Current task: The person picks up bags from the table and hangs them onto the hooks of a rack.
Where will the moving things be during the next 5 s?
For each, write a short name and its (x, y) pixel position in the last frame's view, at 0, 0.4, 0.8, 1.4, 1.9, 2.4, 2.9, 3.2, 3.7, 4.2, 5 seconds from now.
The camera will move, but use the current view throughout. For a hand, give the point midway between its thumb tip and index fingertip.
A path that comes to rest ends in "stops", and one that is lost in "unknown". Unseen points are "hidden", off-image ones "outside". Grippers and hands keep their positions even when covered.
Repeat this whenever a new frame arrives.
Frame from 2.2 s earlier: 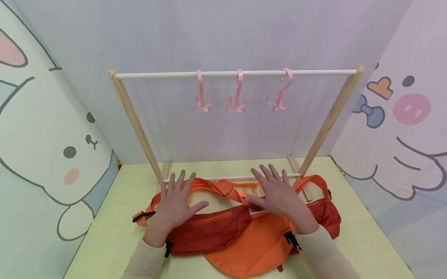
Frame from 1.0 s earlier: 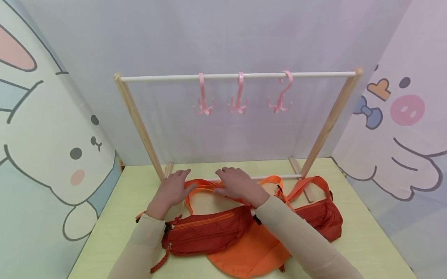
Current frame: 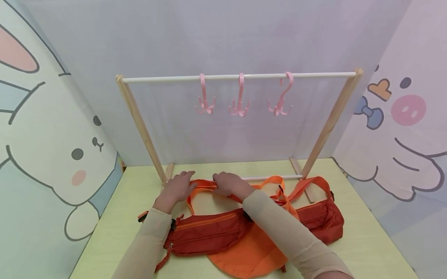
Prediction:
dark red waist bag with orange zipper: (207, 232) (208, 233) (208, 234) (208, 234) (207, 234) (207, 234) (208, 229) (209, 227) (212, 211) (211, 195) (208, 180)
left hand: (194, 180) (198, 180) (202, 180) (199, 179) (191, 173) (189, 169) (189, 164) (187, 162) (184, 147) (182, 125) (181, 104)
right hand: (215, 190) (212, 182) (210, 178) (216, 171) (226, 165) (232, 164) (228, 167) (232, 166) (233, 151) (231, 129) (230, 110)

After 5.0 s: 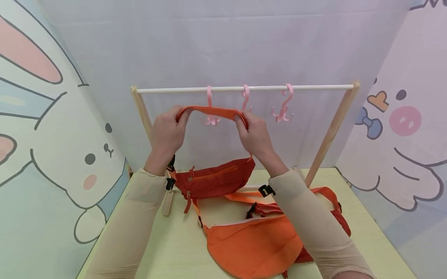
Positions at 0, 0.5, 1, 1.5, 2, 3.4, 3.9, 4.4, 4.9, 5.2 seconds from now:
left hand: (189, 112) (189, 111) (191, 114) (195, 118) (196, 124) (190, 141) (187, 146) (184, 150) (198, 165) (211, 175)
right hand: (235, 118) (233, 117) (234, 119) (236, 122) (233, 126) (232, 141) (240, 145) (249, 157) (254, 171) (256, 181)

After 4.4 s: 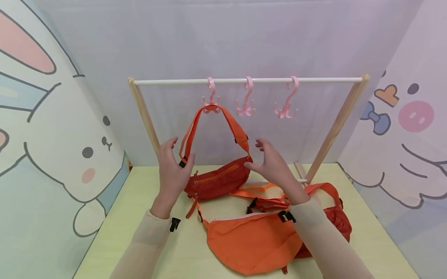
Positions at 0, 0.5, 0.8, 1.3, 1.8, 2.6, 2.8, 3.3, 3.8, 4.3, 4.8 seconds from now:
left hand: (184, 146) (199, 161) (212, 171) (224, 184) (227, 188) (231, 192) (232, 195) (233, 201) (234, 198) (238, 204) (235, 207)
right hand: (251, 153) (256, 167) (258, 178) (259, 188) (259, 190) (256, 193) (254, 194) (253, 200) (256, 203) (254, 206) (257, 200)

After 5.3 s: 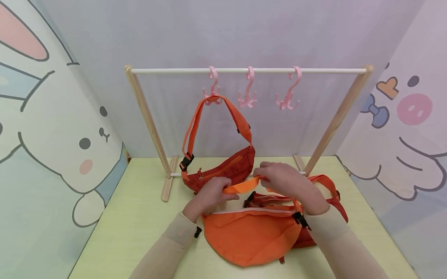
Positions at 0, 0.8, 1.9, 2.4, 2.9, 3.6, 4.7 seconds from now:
bright orange crescent bag: (251, 236) (251, 237) (251, 239) (248, 225) (246, 213) (245, 188) (240, 173)
left hand: (234, 199) (236, 188) (215, 159) (222, 152) (219, 138) (217, 116) (224, 100)
right hand: (259, 184) (264, 168) (257, 164) (267, 154) (273, 142) (273, 115) (271, 96)

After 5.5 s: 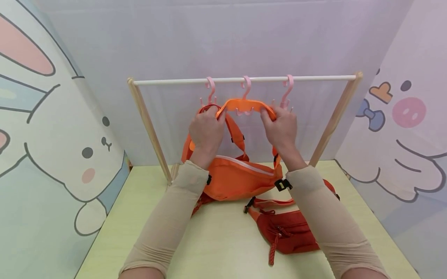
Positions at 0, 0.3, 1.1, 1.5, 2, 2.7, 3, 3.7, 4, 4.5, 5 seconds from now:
bright orange crescent bag: (237, 179) (237, 181) (236, 187) stops
left hand: (222, 111) (222, 115) (224, 130) (223, 137) (221, 141) (219, 144) (219, 146) (218, 153) (218, 155) (219, 161) (223, 170)
right hand: (266, 112) (264, 113) (258, 120) (258, 128) (255, 137) (259, 141) (261, 144) (266, 150) (268, 152) (271, 158) (275, 166)

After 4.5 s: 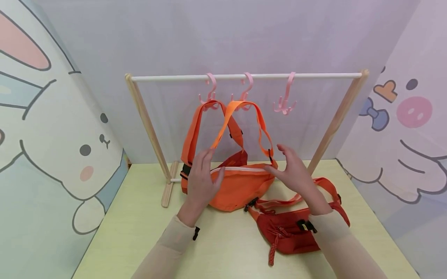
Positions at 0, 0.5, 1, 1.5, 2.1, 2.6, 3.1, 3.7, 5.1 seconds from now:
left hand: (219, 160) (223, 169) (230, 177) (234, 183) (241, 188) (246, 193) (247, 195) (249, 196) (261, 192)
right hand: (272, 157) (276, 165) (281, 174) (285, 187) (291, 199) (289, 204) (291, 205) (290, 194) (266, 193)

